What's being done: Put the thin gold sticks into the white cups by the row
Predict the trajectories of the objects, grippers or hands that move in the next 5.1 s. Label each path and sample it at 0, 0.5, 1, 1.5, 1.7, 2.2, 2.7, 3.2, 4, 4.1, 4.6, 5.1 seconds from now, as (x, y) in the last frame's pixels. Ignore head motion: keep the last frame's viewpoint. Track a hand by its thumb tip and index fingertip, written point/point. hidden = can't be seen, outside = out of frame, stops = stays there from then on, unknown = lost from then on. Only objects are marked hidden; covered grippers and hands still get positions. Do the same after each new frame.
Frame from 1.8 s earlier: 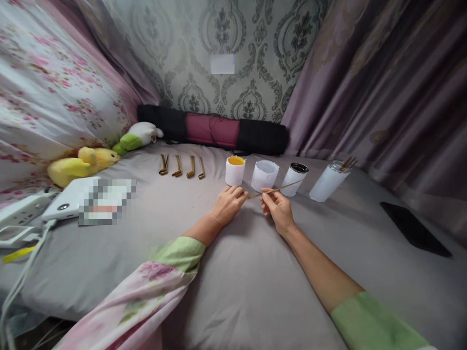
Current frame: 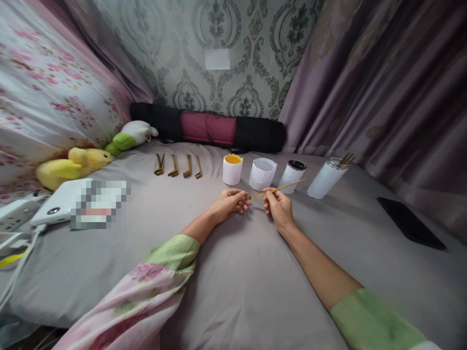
thin gold stick: (277, 189) (275, 190) (275, 191) (272, 193) (271, 193) (270, 193) (268, 194) (269, 195) (268, 193) (269, 193) (304, 190) (353, 172)
left hand: (248, 192)/(249, 196) (250, 197)/(251, 199) (250, 197)/(251, 199) (248, 197)/(249, 199) (247, 196)/(248, 199) (245, 196)/(248, 198) (244, 195)/(247, 197) (243, 193)/(246, 196) (242, 193)/(245, 196) (241, 193)/(245, 195) stops
right hand: (267, 191)/(264, 190) (265, 191)/(263, 191) (266, 192)/(263, 192) (275, 189)/(270, 191) (281, 187)/(275, 190) (297, 185)/(287, 188) (301, 185)/(291, 188) (297, 186)/(292, 189) (297, 185)/(294, 187) (297, 185)/(295, 187) (337, 179)/(334, 184) (414, 158)/(408, 161)

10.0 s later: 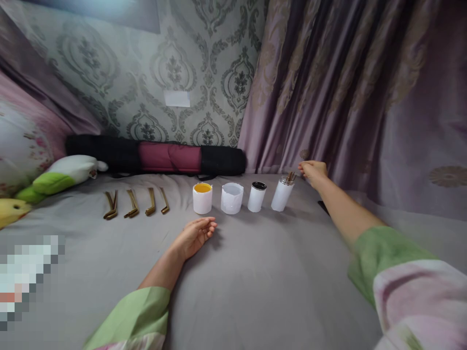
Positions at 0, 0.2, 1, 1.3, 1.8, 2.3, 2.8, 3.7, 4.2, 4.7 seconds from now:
left hand: (211, 222)/(214, 219) (211, 222)/(214, 220) (211, 224)/(213, 219) (211, 222)/(213, 218) (212, 220)/(213, 218) (212, 222)/(213, 218) (204, 218)/(205, 215) unknown

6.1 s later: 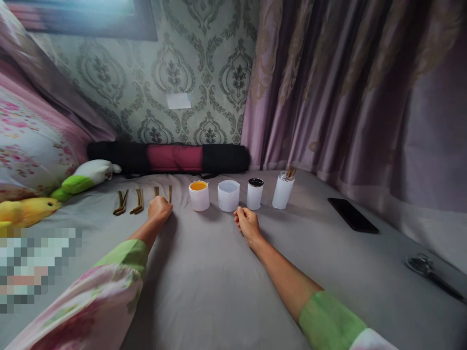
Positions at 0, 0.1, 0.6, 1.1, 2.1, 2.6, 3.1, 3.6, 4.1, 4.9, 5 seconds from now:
thin gold stick: (171, 195) (171, 195) (170, 194) (173, 197) (180, 201) (172, 199) (179, 191) (211, 188) (232, 201) (235, 206) (234, 206)
right hand: (238, 207)/(235, 215) (238, 207)/(235, 215) (238, 207)/(235, 215) (238, 207)/(235, 215) (238, 207)/(235, 215) (238, 207)/(235, 215) (235, 207)/(234, 216) (233, 209)/(230, 216) (232, 215)/(229, 214) (246, 197)/(246, 194) (247, 196)/(246, 193)

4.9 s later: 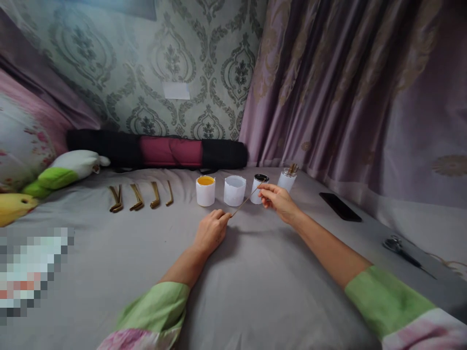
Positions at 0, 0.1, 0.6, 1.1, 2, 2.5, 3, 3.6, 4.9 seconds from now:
thin gold stick: (247, 200) (246, 200) (247, 202) (246, 203) (247, 202) (251, 202) (301, 161) (310, 153) (299, 165)
left hand: (227, 220)/(233, 217) (227, 220)/(233, 217) (225, 221)/(231, 218) (225, 219)/(229, 219) (224, 222)/(230, 216) (226, 215)/(229, 214) (218, 211)/(219, 210) stops
right hand: (260, 192)/(258, 189) (261, 190)/(258, 188) (265, 182)/(262, 187) (264, 184)/(261, 189) (267, 185)/(263, 188) (270, 185)/(267, 188) (327, 145)/(322, 147) (337, 131)/(329, 135) (306, 154)/(302, 157)

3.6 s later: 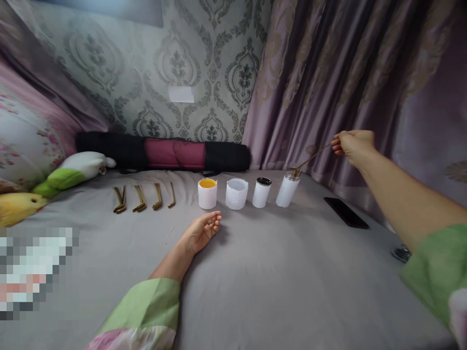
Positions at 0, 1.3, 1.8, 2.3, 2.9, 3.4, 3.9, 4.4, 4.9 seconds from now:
thin gold stick: (314, 157) (303, 169) (300, 172) (299, 173) (299, 171) hidden hidden hidden hidden
right hand: (342, 134)/(334, 138) (310, 157)/(306, 160) (304, 164)/(302, 167) (302, 168)/(300, 169) (303, 167)/(301, 169) (306, 167)/(302, 170) (316, 171)/(311, 173) (314, 180)/(312, 180) (292, 190)/(292, 191)

